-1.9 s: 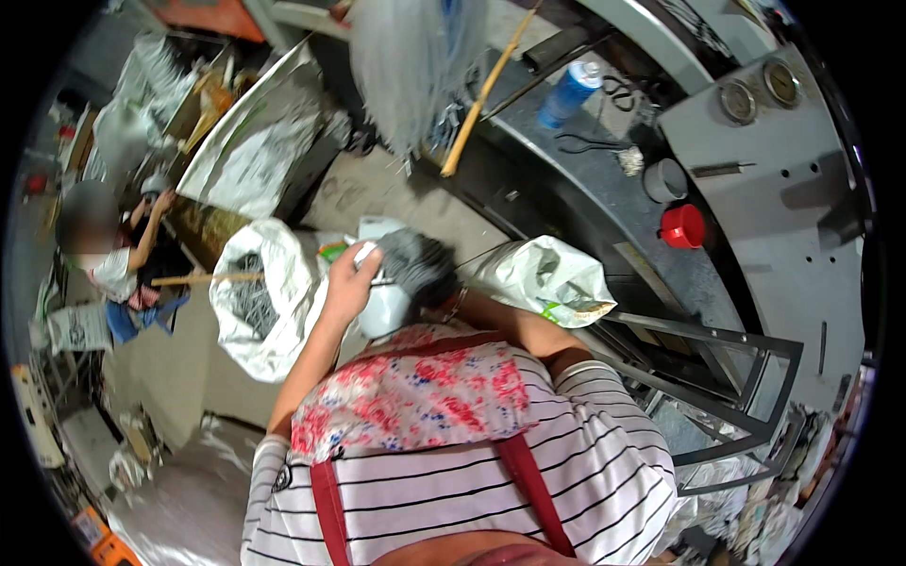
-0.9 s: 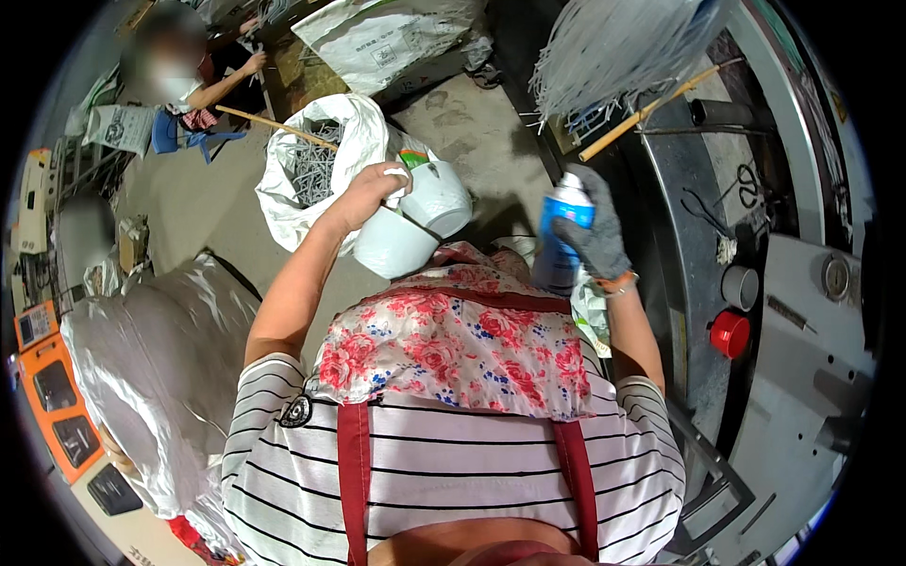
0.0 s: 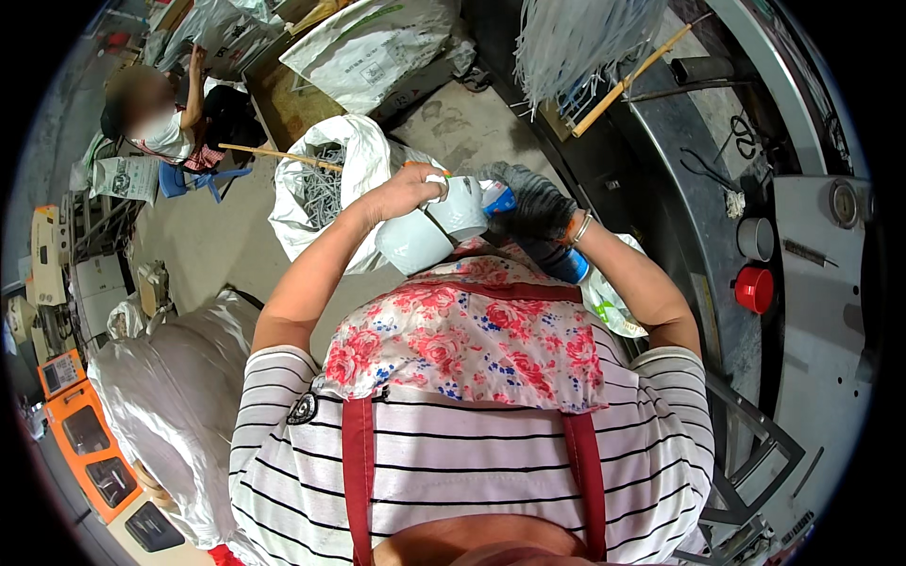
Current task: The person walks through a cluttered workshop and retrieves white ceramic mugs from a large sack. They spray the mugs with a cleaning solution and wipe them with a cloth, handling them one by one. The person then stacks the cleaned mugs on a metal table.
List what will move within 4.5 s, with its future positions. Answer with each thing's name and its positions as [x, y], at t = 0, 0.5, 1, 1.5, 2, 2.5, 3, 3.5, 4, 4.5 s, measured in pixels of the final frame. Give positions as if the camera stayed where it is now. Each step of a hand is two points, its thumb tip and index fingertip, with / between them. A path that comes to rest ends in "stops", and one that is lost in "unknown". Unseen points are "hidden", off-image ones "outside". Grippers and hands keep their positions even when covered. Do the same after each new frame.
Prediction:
blue spray can: [529, 228] [532, 229] [533, 229] [536, 231] [537, 238] [546, 254] [729, 198] [728, 197] [721, 196] [721, 196]
pale grey handled cup: [457, 207] [463, 207] [463, 210] [465, 214] [465, 219] [477, 223] [482, 197] [471, 188] [440, 199] [412, 246]
pale grey handled cup: [413, 241] [417, 241] [416, 241] [416, 243] [415, 245] [425, 245] [440, 249] [437, 242] [400, 247] [363, 275]
small white cloth: [436, 185] [442, 187] [444, 190] [446, 192] [446, 197] [457, 195] [447, 187] [445, 183] [453, 158] [432, 235]
left hand: [441, 192]/[441, 199] [447, 195]/[446, 200] [450, 198]/[450, 203] [454, 199]/[452, 205] [452, 205]/[449, 210] [459, 207]/[460, 207] [458, 192]/[460, 199] [456, 181]/[462, 190] [417, 200]/[421, 183] [404, 240]/[406, 239]
right hand: [495, 217]/[485, 178] [497, 224]/[486, 183] [497, 223]/[488, 182] [499, 226]/[492, 188] [501, 232]/[494, 192] [510, 245]/[512, 209] [732, 180]/[754, 191] [696, 182]/[724, 177] [470, 172]/[467, 148] [431, 240]/[433, 223]

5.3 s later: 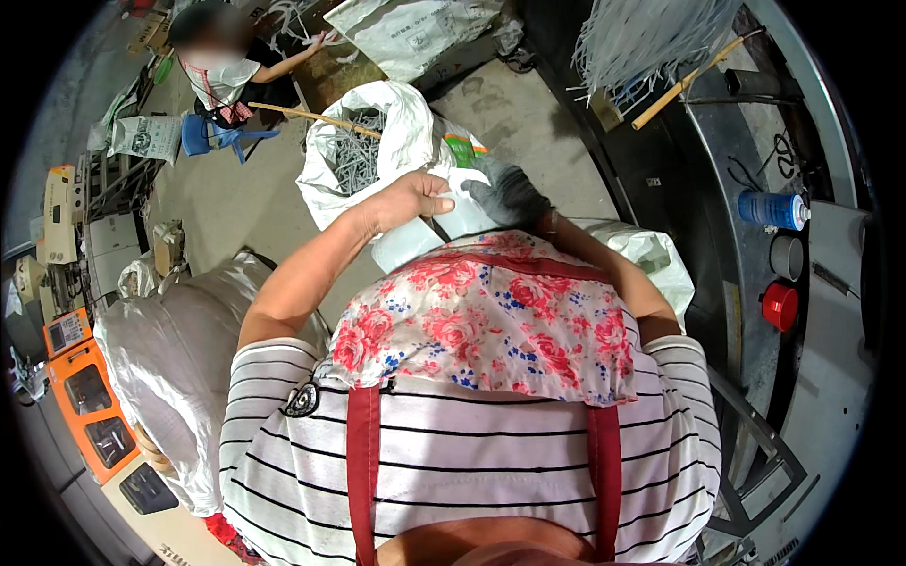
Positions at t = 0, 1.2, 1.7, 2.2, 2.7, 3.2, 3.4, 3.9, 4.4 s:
pale grey handled cup: [467, 209] [460, 214] [454, 200] [454, 201] [463, 198] [475, 174] [459, 180] [461, 193] [459, 203]
pale grey handled cup: [406, 245] [402, 255] [399, 246] [405, 244] [397, 240] [410, 225] [408, 225] hidden hidden
small white cloth: [466, 181] [467, 192] [489, 146] [489, 154] [490, 162] [502, 138] [482, 157] [527, 180] hidden
left hand: [450, 208]/[451, 211] [446, 213]/[439, 219] [435, 191]/[427, 200] [443, 185]/[441, 187] [443, 193]/[452, 188] [438, 167]/[426, 131] [446, 188]/[454, 141] [459, 237]/[438, 153] [453, 244]/[449, 168]
right hand: [468, 189]/[467, 176] [463, 202]/[468, 192] [484, 170]/[481, 152] [479, 168]/[476, 162] [491, 170]/[483, 153] [504, 138]/[505, 131] [496, 150]/[488, 144] [522, 189]/[514, 181] [483, 216]/[481, 198]

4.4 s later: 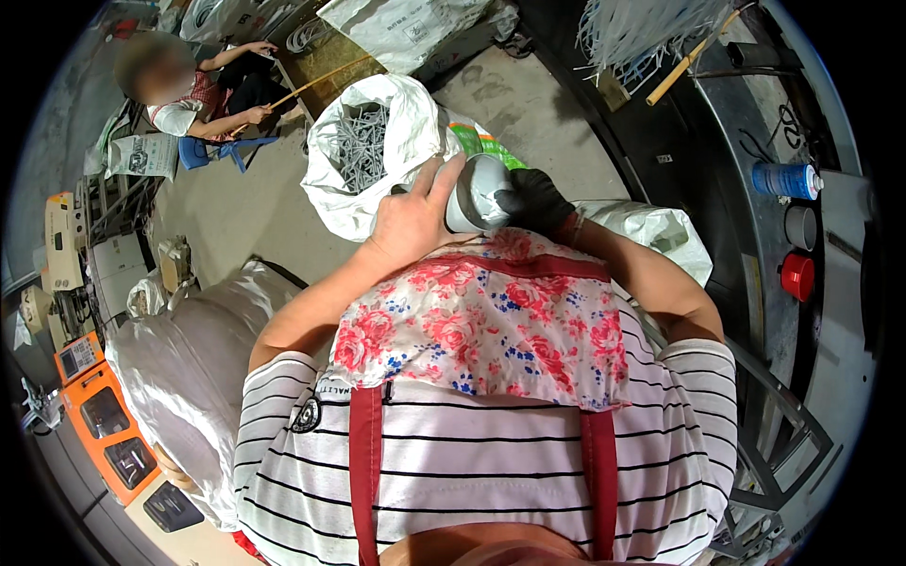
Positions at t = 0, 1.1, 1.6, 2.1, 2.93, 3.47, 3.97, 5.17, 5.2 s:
pale grey handled cup: [476, 194] [460, 205] [457, 202] [459, 197] [442, 169] [419, 128] [497, 169] [533, 142] [531, 143]
pale grey handled cup: hidden [491, 199] [493, 198] [494, 191] [440, 201] [410, 208] [436, 186] [496, 169] [492, 170]
pale grey handled cup: [800, 226] [800, 226] [800, 226] [800, 226] [800, 226] [800, 226] [800, 226] [754, 243] [741, 249]
small white cloth: hidden hidden [538, 168] [537, 153] [534, 132] [486, 94] [501, 122] [737, 309] [733, 320]
left hand: [473, 237]/[462, 158] [467, 243]/[442, 172] [468, 238]/[439, 169] [469, 231]/[443, 164] [444, 212]/[410, 144] [372, 113]/[417, 115] [471, 144]/[478, 124] [516, 123]/[516, 125] [515, 125]/[515, 128]
right hand: [497, 206]/[494, 188] [493, 208]/[494, 192] [533, 179]/[523, 175] [489, 196]/[487, 179] [521, 142]/[521, 132] [482, 100]/[471, 95] [501, 127]/[510, 121] [747, 264]/[750, 266] [733, 272]/[735, 272]

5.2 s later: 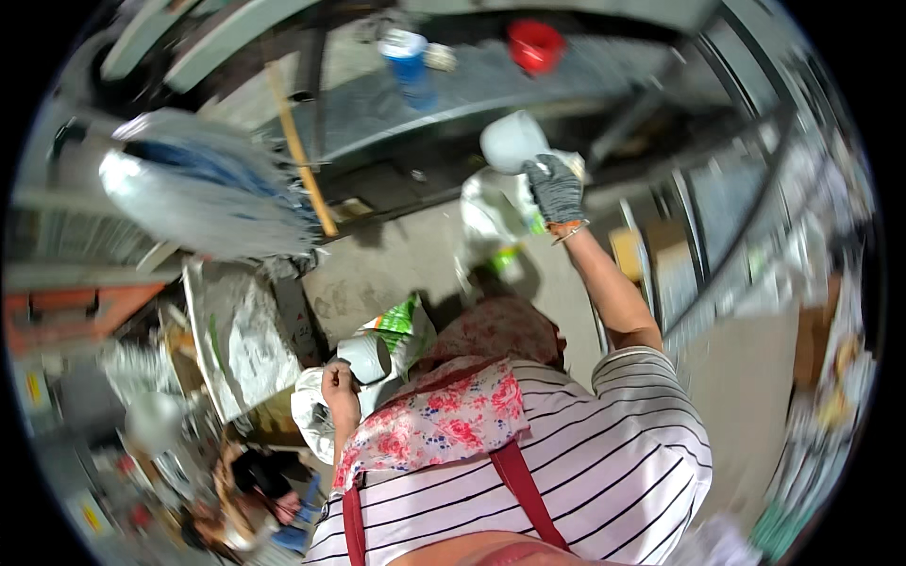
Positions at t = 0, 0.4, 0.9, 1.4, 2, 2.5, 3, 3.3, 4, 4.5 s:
pale grey handled cup: [364, 357] [479, 342] [650, 458] [732, 473] [751, 484] [755, 447] [826, 397] [839, 369] [853, 279] [851, 261]
pale grey handled cup: [375, 398] [461, 393] [617, 480] [712, 484] [747, 483] [791, 440] [818, 406] [832, 380] [849, 296] [849, 273]
pale grey handled cup: [514, 143] [607, 340] [601, 527] [675, 513] [728, 505] [768, 469] [822, 420] [839, 376] [853, 308] [846, 286]
small white cloth: [588, 174] hidden hidden hidden hidden hidden [815, 435] [832, 396] [855, 313] hidden
left hand: [345, 366]/[348, 367] [458, 349]/[468, 347] [647, 452]/[650, 453] [735, 462]/[736, 463] [751, 481]/[751, 480] [752, 456]/[749, 455] [826, 396]/[825, 395] [838, 369]/[837, 368] [853, 281]/[852, 277] [852, 259]/[850, 257]
right hand: [533, 168]/[536, 161] [609, 375]/[606, 370] [599, 538]/[597, 538] [665, 526]/[663, 529] [723, 516]/[720, 517] [767, 478]/[764, 480] [820, 430]/[818, 430] [838, 385]/[836, 386] [853, 314]/[854, 313] [849, 276]/[847, 270]

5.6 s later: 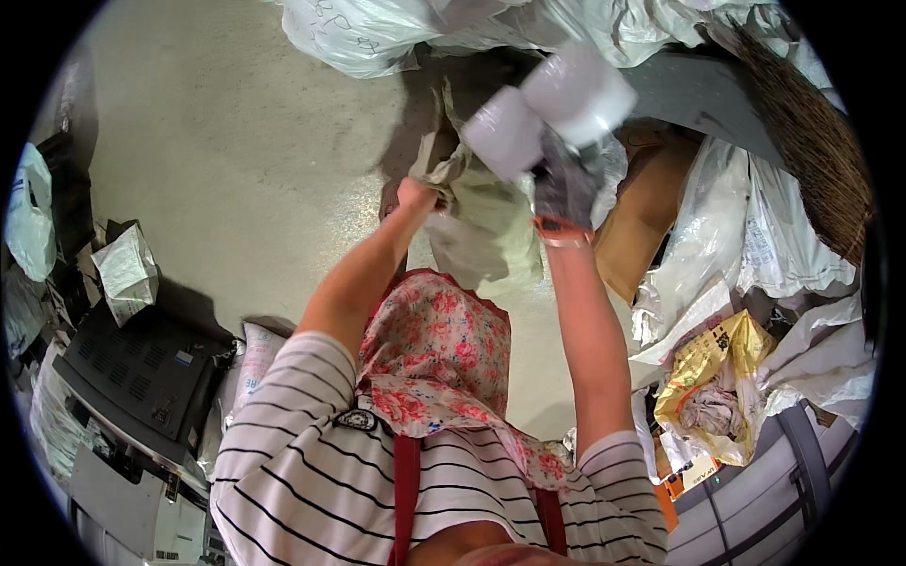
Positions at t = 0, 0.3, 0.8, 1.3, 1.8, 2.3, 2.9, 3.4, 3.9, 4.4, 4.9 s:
pale grey handled cup: hidden hidden hidden [557, 440] hidden hidden [644, 457] [662, 462] [700, 431] [724, 417] [740, 402]
pale grey handled cup: [505, 132] [454, 190] hidden hidden hidden hidden hidden hidden hidden hidden hidden
pale grey handled cup: [578, 93] [453, 143] [478, 267] hidden hidden hidden hidden hidden hidden hidden hidden
pale green woven sack: [478, 212] [456, 234] [493, 227] [538, 319] [574, 314] [565, 292] hidden hidden hidden hidden hidden
left hand: [435, 178]/[432, 184] [398, 209]/[405, 209] [438, 326]/[432, 331] [552, 459]/[543, 457] [591, 406]/[576, 407] [649, 360]/[643, 352] [642, 459]/[643, 457] [664, 459]/[663, 461] [700, 431]/[700, 430] [725, 416]/[724, 416] [742, 402]/[742, 401]
right hand: [547, 133]/[560, 118] [459, 175]/[468, 163] [498, 280]/[497, 274] [549, 363]/[553, 350] [598, 372]/[606, 364] [577, 455]/[578, 449] [578, 465]/[583, 464] [595, 466]/[598, 465] [656, 453]/[656, 451] [672, 439]/[671, 437] [714, 413]/[714, 412]

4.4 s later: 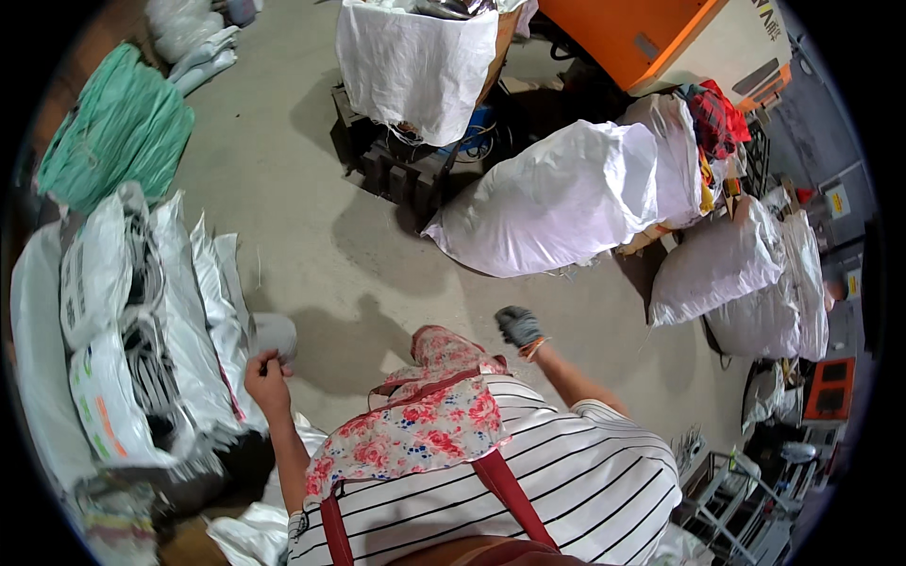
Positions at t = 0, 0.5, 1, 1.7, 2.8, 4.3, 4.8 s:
pale grey handled cup: [273, 338] [195, 201] [200, 108] [219, 43] outside outside outside
left hand: [273, 360]/[275, 355] [186, 206]/[189, 204] [193, 106]/[197, 105] [212, 38]/[214, 38] outside outside outside
right hand: [498, 316]/[495, 319] [300, 160]/[299, 153] [223, 84]/[219, 76] [222, 32]/[224, 32] outside outside outside

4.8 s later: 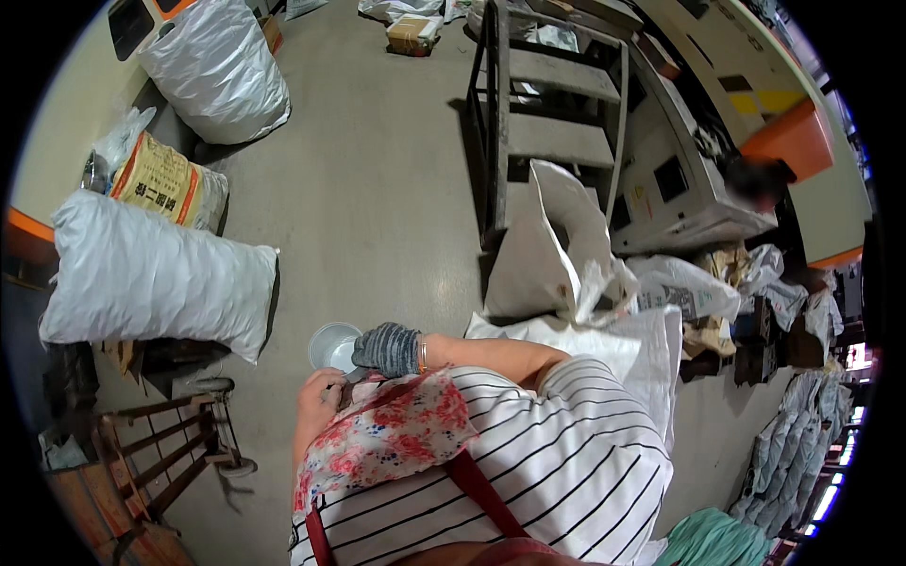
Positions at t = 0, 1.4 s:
pale grey handled cup: [337, 350] [536, 62]
left hand: [336, 385]/[339, 380] [365, 34]/[367, 37]
right hand: [366, 362]/[370, 353] [543, 65]/[550, 64]

